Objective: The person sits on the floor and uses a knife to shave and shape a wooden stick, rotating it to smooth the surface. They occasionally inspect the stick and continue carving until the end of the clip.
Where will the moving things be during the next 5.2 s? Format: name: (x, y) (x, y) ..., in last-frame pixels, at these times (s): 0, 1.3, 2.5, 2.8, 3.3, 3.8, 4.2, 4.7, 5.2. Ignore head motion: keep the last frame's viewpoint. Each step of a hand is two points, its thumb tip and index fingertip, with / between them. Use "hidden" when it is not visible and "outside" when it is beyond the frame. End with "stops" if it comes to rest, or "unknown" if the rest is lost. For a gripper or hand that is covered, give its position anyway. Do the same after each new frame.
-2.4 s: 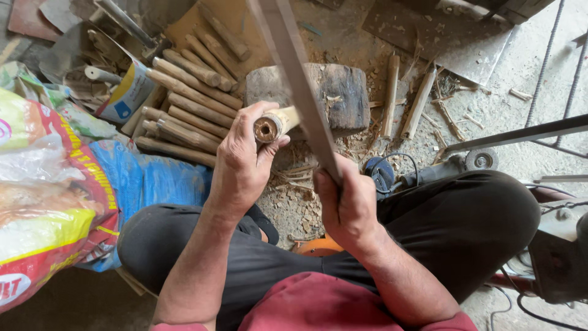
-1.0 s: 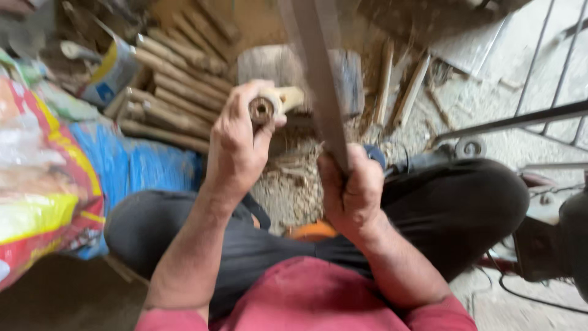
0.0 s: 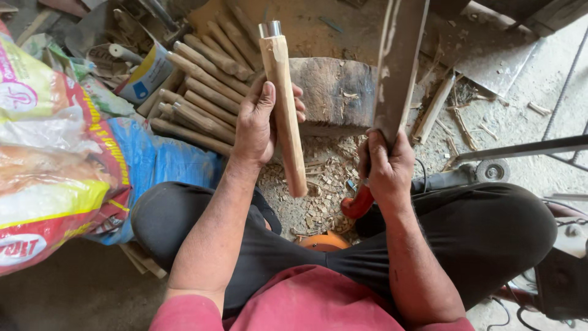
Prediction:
wooden handle with metal ferrule: (284, 110) (299, 151) (297, 152) (298, 152) (295, 151) (292, 153) (289, 146) stops
long knife with red handle: (394, 92) (331, 104) (328, 106) (338, 109) (329, 108) (331, 110) (325, 105) (325, 107) (325, 92)
left hand: (268, 83)/(284, 72) (302, 109)/(311, 118) (301, 108)/(313, 117) (300, 110)/(312, 116) (300, 109)/(313, 116) (299, 106)/(314, 112) (298, 103)/(312, 111) (297, 107)/(310, 115) (291, 93)/(302, 101)
right hand: (373, 135)/(370, 135) (336, 132)/(339, 132) (332, 129)/(334, 130) (333, 133)/(335, 135) (334, 132)/(336, 136) (334, 131)/(335, 132) (328, 128)/(330, 130) (329, 130)/(331, 134) (326, 126)/(322, 128)

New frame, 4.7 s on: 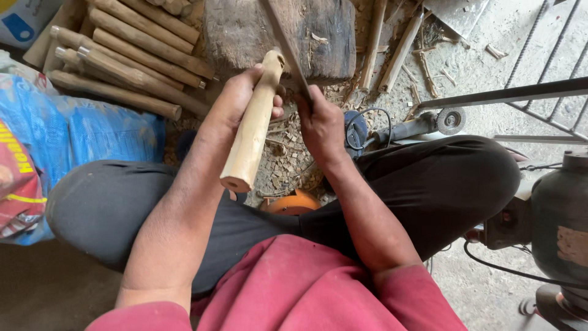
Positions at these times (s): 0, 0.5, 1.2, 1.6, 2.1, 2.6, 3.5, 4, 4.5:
wooden handle with metal ferrule: (256, 121) (256, 120) (274, 64) (275, 74) (276, 74) (279, 77) (270, 77) (269, 77) (268, 87)
long knife with red handle: (294, 69) (294, 49) (342, 54) (331, 61) (347, 74) (330, 74) (302, 63) (309, 72) (291, 66)
left hand: (258, 68)/(276, 77) (250, 52)/(265, 62) (281, 84)/(261, 31) (282, 100)/(262, 51) (280, 99)/(263, 55) (281, 99)/(260, 53) (285, 91)/(261, 50) (280, 92)/(262, 53) (279, 88)/(263, 40)
right hand: (300, 98)/(302, 103) (297, 95)/(292, 96) (329, 131)/(320, 128) (320, 139)/(319, 128) (318, 144)/(320, 138) (320, 138)/(320, 133) (305, 135)/(301, 128) (297, 133)/(293, 131) (300, 123)/(300, 121)

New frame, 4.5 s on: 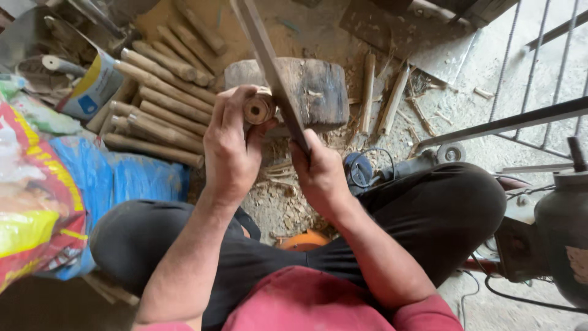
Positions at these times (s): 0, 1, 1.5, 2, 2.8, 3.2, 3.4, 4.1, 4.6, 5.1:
wooden handle with metal ferrule: (260, 106) (264, 93) (264, 101) (265, 98) (262, 112) (266, 98) (257, 97) (264, 108) (260, 108) (260, 112)
long knife with red handle: (280, 94) (319, 95) (288, 94) (318, 99) (275, 103) (297, 97) (287, 93) (292, 103) (271, 101) (270, 100)
left hand: (270, 108)/(253, 72) (271, 111)/(249, 80) (276, 115)/(253, 84) (277, 115)/(251, 83) (274, 111)/(253, 81) (278, 115)/(252, 87) (270, 113)/(245, 78) (274, 123)/(247, 99) (268, 117)/(250, 95) (270, 119)/(249, 95)
right hand: (291, 137)/(291, 136) (307, 145)/(305, 135) (300, 147)/(298, 140) (310, 151)/(305, 146) (292, 142)/(293, 140) (309, 141)/(308, 135) (298, 138)/(294, 136) (299, 152)/(301, 145) (293, 156)/(295, 153) (292, 155)/(293, 151)

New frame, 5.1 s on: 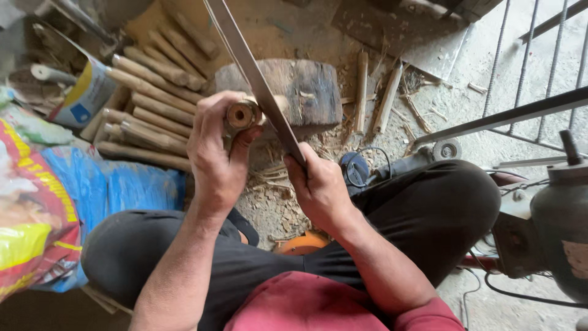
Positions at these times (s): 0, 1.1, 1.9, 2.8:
wooden handle with metal ferrule: (254, 110) (258, 104) (259, 98) (262, 108)
long knife with red handle: (265, 97) (295, 100) (292, 93) (286, 105)
left hand: (265, 117)/(242, 93) (267, 116)/(241, 89) (263, 111)/(241, 79) (268, 116)/(255, 85)
right hand: (288, 153)/(289, 150) (303, 153)/(304, 148) (300, 143)/(299, 143) (299, 154)/(301, 151)

